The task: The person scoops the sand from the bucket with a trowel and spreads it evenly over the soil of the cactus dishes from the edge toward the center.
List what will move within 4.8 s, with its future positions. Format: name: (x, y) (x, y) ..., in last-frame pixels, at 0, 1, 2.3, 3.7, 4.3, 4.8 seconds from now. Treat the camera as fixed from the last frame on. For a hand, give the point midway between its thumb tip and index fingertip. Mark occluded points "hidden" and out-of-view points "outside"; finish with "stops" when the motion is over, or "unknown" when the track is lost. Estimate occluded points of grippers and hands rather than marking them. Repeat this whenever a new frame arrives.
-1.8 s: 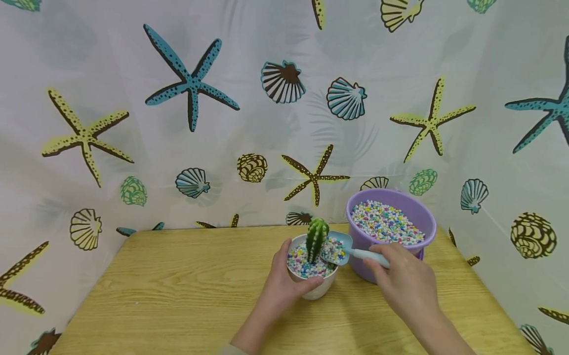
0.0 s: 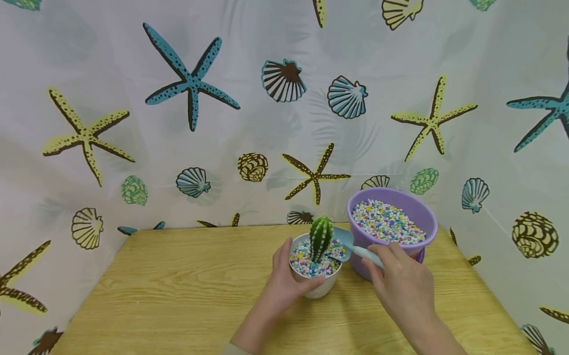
light blue plastic trowel: (350, 247) (349, 245) (349, 245) (365, 237) (397, 220) (407, 220)
right hand: (343, 248) (341, 248) (339, 247) (358, 239) (388, 222) (397, 217)

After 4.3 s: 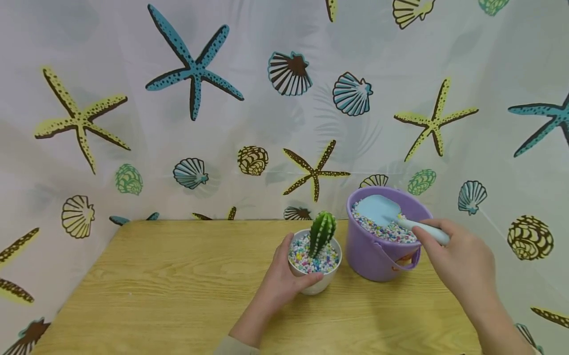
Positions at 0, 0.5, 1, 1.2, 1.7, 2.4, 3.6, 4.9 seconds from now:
light blue plastic trowel: (398, 219) (407, 220) (415, 225) (419, 226) (422, 229) (411, 230) (403, 227) (394, 220)
right hand: (389, 221) (396, 217) (401, 219) (406, 219) (409, 222) (396, 224) (386, 221) (379, 216)

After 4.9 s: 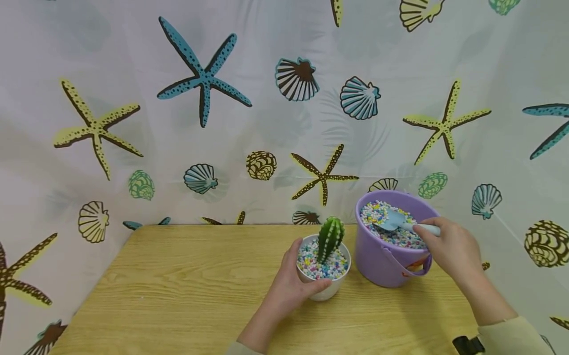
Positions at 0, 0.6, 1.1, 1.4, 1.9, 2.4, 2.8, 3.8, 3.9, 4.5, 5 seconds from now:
right hand: (389, 220) (390, 219) (390, 217) (390, 217) (392, 217) (394, 217) (395, 218) (399, 224) (399, 225) (398, 228) (394, 231)

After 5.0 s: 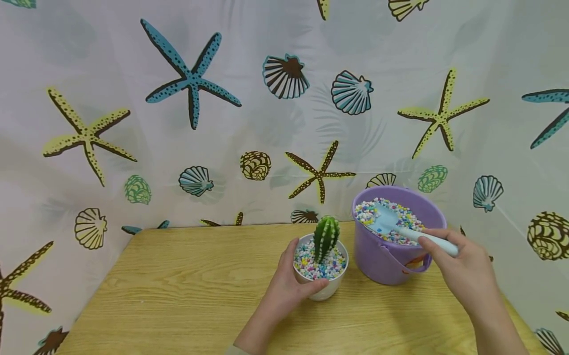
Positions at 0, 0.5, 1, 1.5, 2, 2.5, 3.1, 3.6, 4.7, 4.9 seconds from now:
light blue plastic trowel: (399, 229) (396, 237) (392, 247) (389, 252) (382, 259) (377, 262) (372, 264) (371, 262) (368, 254) (367, 253)
right hand: (391, 228) (390, 236) (386, 243) (381, 248) (376, 254) (371, 256) (365, 258) (362, 256) (358, 250) (358, 249)

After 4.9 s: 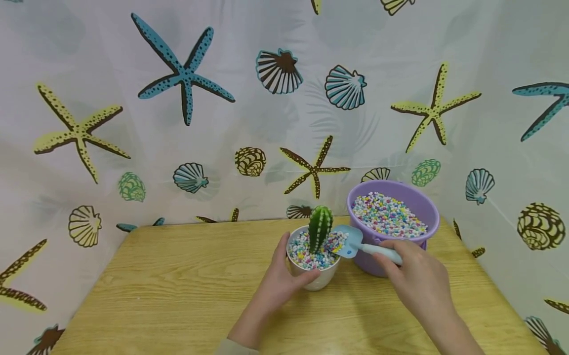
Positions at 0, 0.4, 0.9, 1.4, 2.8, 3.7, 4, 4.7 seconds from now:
light blue plastic trowel: (361, 247) (362, 245) (360, 244) (359, 242) (358, 240) (349, 239) stops
right hand: (352, 243) (353, 243) (351, 242) (350, 241) (348, 242) (341, 240) stops

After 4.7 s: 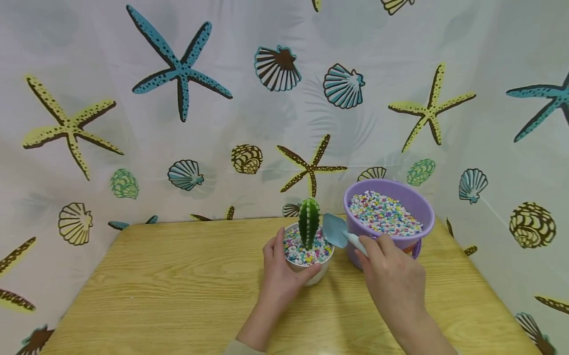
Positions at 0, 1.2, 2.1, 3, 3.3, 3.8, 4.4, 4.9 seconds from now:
light blue plastic trowel: (345, 236) (356, 230) (373, 219) (398, 210) (403, 210) (405, 213) stops
right hand: (336, 240) (348, 235) (365, 224) (387, 214) stops

